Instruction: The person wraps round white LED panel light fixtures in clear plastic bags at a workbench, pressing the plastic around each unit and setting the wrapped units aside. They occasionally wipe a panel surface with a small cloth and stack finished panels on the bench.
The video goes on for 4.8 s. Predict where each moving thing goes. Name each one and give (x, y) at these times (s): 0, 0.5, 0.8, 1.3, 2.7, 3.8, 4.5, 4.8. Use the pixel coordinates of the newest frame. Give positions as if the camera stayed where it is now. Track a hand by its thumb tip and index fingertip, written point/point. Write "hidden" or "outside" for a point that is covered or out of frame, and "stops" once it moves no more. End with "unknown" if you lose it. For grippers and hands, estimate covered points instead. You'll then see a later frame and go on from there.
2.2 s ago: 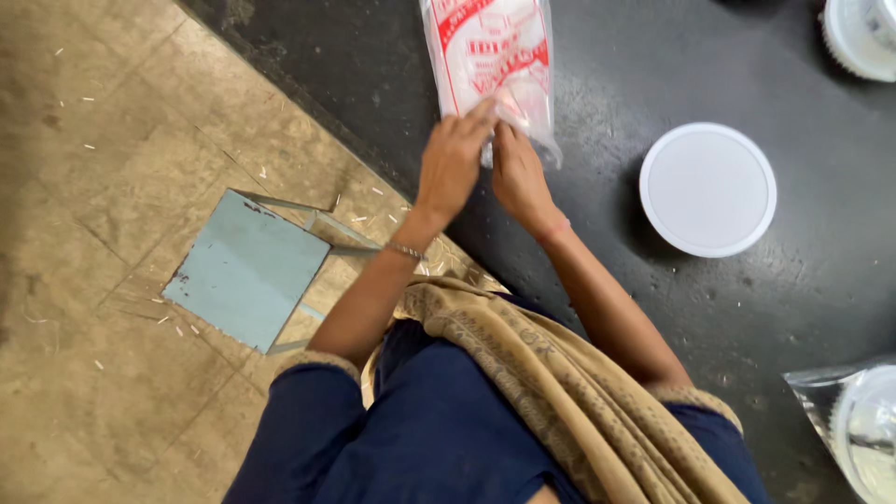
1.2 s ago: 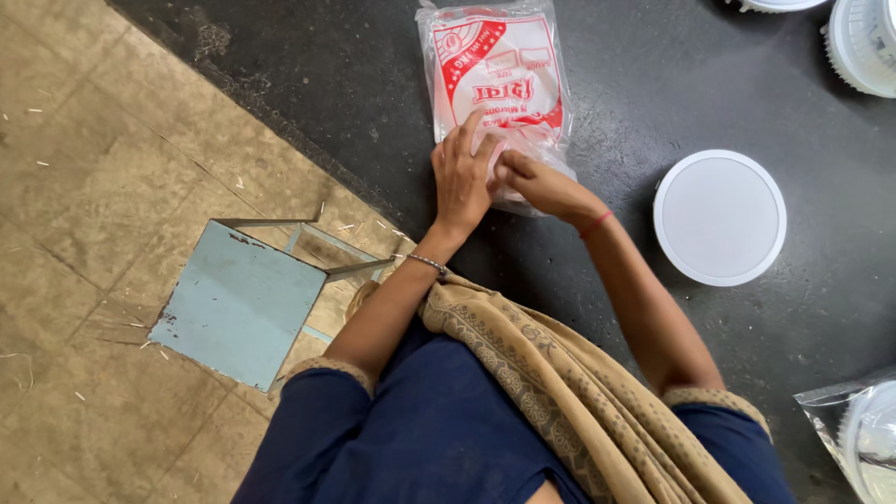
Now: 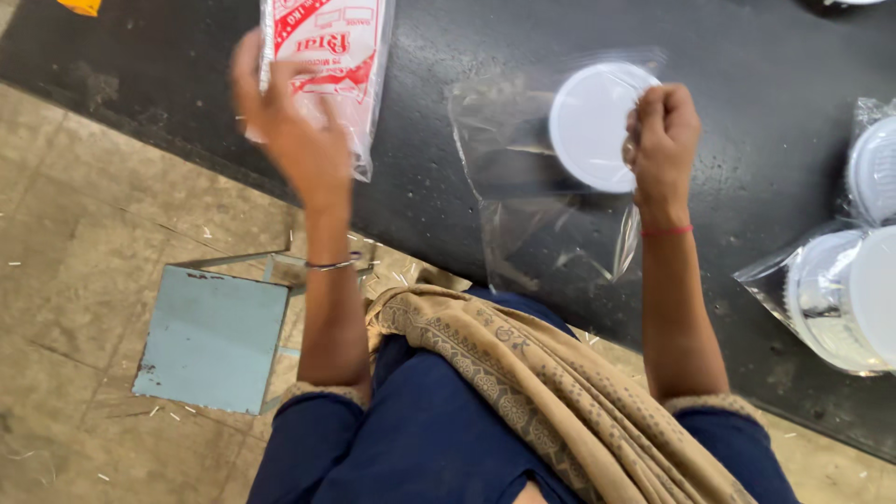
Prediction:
clear plastic bag: (553, 175) (526, 184) (543, 176) (545, 189) (587, 224) (502, 133) (462, 132) (460, 131)
left hand: (337, 89)/(317, 63) (448, 103)/(448, 109) (521, 163)/(467, 87) (515, 116)/(506, 112) (550, 88)/(588, 90) (444, 101)/(430, 98) (527, 237)/(515, 150) (539, 237)/(523, 160)
right hand: (648, 89)/(640, 106) (636, 167)/(643, 153) (636, 122)/(642, 112) (624, 141)/(630, 132) (626, 215)/(597, 211) (505, 199)/(549, 81) (510, 223)/(535, 161) (546, 229)/(542, 192)

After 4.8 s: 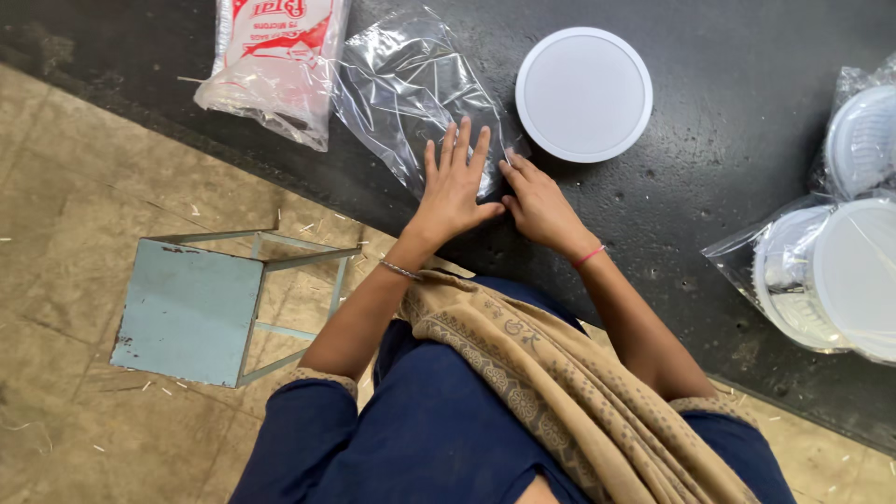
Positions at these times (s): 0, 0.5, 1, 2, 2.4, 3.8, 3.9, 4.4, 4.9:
clear plastic bag: (416, 98) (414, 98) (420, 96) (436, 98) (454, 111) (512, 138) (511, 134) (540, 126) (533, 201)
round white LED panel: (584, 94) (584, 94) (584, 94) (605, 179) (561, 186) (505, 131) (505, 126) (545, 111) (523, 226)
left hand: (500, 209)/(481, 128) (497, 187)/(479, 125) (458, 142)/(470, 113) (513, 107)/(511, 80) (531, 139)/(541, 112) (442, 175)/(480, 139) (458, 172)/(497, 138) (506, 148)/(511, 114) (488, 204)/(490, 159)
right hand: (507, 202)/(503, 163) (506, 198)/(502, 142) (565, 173)/(550, 141) (683, 196)/(664, 199) (625, 206)/(605, 204) (569, 139)/(560, 132) (569, 136)/(562, 129) (632, 129)/(625, 110) (583, 181)/(564, 173)

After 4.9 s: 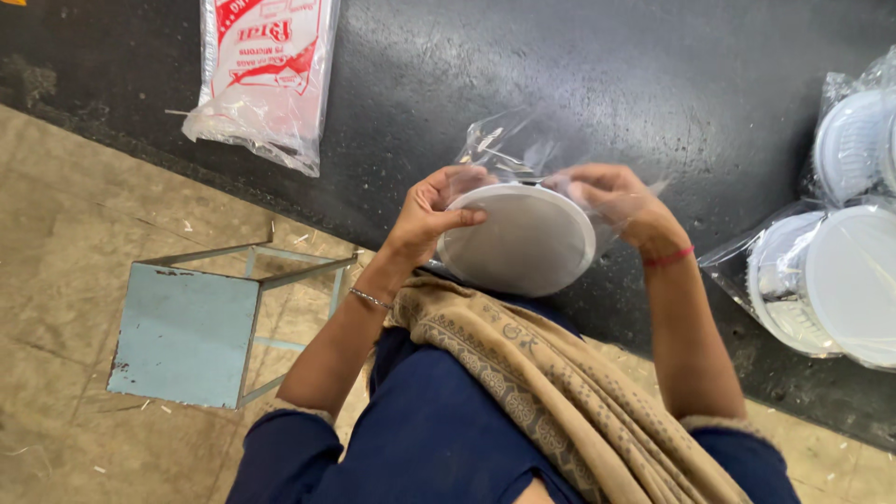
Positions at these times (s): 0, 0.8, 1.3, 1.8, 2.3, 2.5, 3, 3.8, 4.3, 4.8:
clear plastic bag: (525, 210) (545, 238) (548, 245) (548, 248) (539, 246) (534, 246) (530, 246) (530, 246) (543, 243) (695, 238)
round white LED panel: (517, 238) (526, 253) (537, 255) (534, 256) (525, 250) (527, 249) (528, 248) (528, 250) (541, 246) (701, 239)
left hand: (481, 216)/(481, 171) (532, 194)/(531, 183) (548, 194)/(555, 182) (537, 287)/(546, 198) (619, 266)/(572, 201) (600, 212)/(571, 196) (563, 207)/(576, 198) (545, 198)/(542, 188) (547, 194)/(542, 191) (613, 188)/(613, 141)
right hand: (572, 189)/(554, 181) (559, 221)/(549, 208) (560, 217)/(558, 206) (563, 203)/(552, 201) (564, 195)/(556, 184) (562, 200)/(553, 185) (559, 196)/(545, 189) (561, 197)/(554, 190) (575, 206)/(560, 194) (702, 301)/(730, 259)

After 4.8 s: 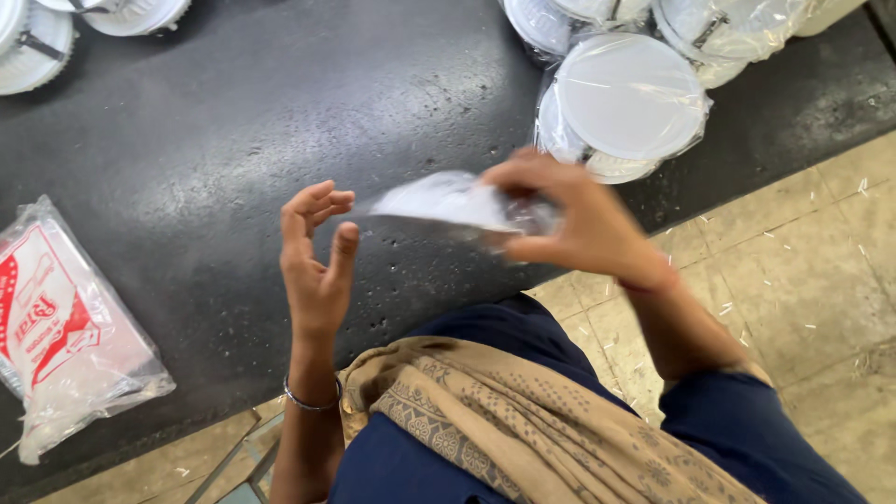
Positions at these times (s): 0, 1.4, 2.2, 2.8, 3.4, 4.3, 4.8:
red-printed packet of plastic bags: (63, 329) (63, 329) (55, 307) (55, 304) (69, 292) outside (11, 313)
clear plastic bag: (451, 204) (620, 82) hidden hidden hidden (560, 96) (560, 96)
round white LED panel: (451, 204) (620, 82) hidden hidden hidden (552, 95) (552, 95)
round white LED panel: hidden hidden hidden hidden outside (124, 100) (186, 216)
round white LED panel: hidden hidden hidden hidden outside (265, 53) (313, 177)
left hand: (360, 224)/(332, 188) (361, 274)/(352, 259) (94, 383)/(67, 358) (183, 340)/(164, 327) (188, 327)/(176, 314) (94, 342)/(63, 347) (76, 352)/(45, 345)
right hand: (500, 244)/(489, 196) (626, 79)/(630, 59) (152, 399)/(111, 401) (139, 193)/(147, 198) outside (268, 59)/(262, 65) (328, 170)/(325, 176)

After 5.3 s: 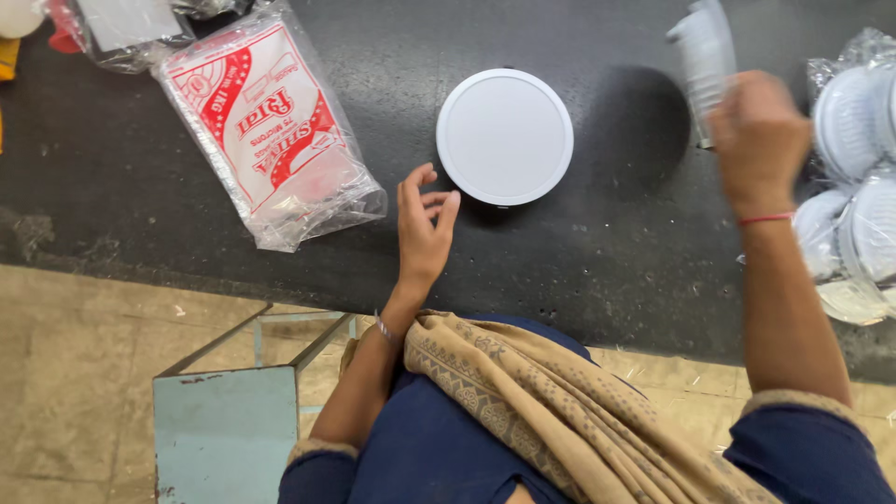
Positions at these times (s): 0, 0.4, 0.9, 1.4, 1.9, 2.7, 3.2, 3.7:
round white LED panel: (504, 137) (505, 138) (510, 196) (513, 194) (512, 200) (512, 202) (508, 203) (514, 215)
round white LED panel: (704, 63) (642, 124) stops
round white LED panel: hidden hidden outside outside outside (445, 74) (432, 79) (432, 79)
round white LED panel: outside outside outside outside (566, 25) outside (565, 9) (551, 22)
left hand: (451, 195)/(430, 169) (463, 169)/(443, 136) (460, 222)/(448, 189) (454, 212)/(452, 190) (457, 221)/(452, 195) (454, 226)/(448, 200) (453, 227)/(444, 198) (462, 245)/(446, 214)
right hand: (723, 116)/(732, 122) (586, 163)/(598, 152) outside outside (631, 8)/outside (490, 74)/(495, 51) (547, 60)/(550, 48) (589, 208)/(589, 195)

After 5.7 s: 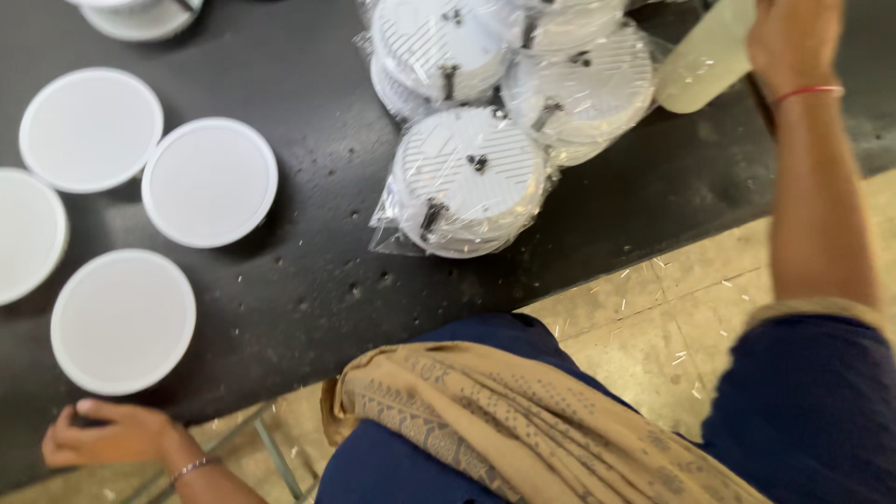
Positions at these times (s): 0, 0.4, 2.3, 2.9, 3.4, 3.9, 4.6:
pale translucent plastic bottle: (710, 56) (764, 51) hidden hidden hidden hidden hidden
small off-white cloth: hidden hidden hidden (140, 289) (60, 316) (43, 335) (75, 353)
left hand: (77, 410)/(72, 417) (72, 416)/(81, 416) (74, 406)/(68, 409) (79, 386)/(67, 372) (93, 372)/(66, 340) (88, 374)/(59, 343) (57, 377)/(72, 343)
right hand: (767, 4)/(769, 5) outside/(865, 7) unknown

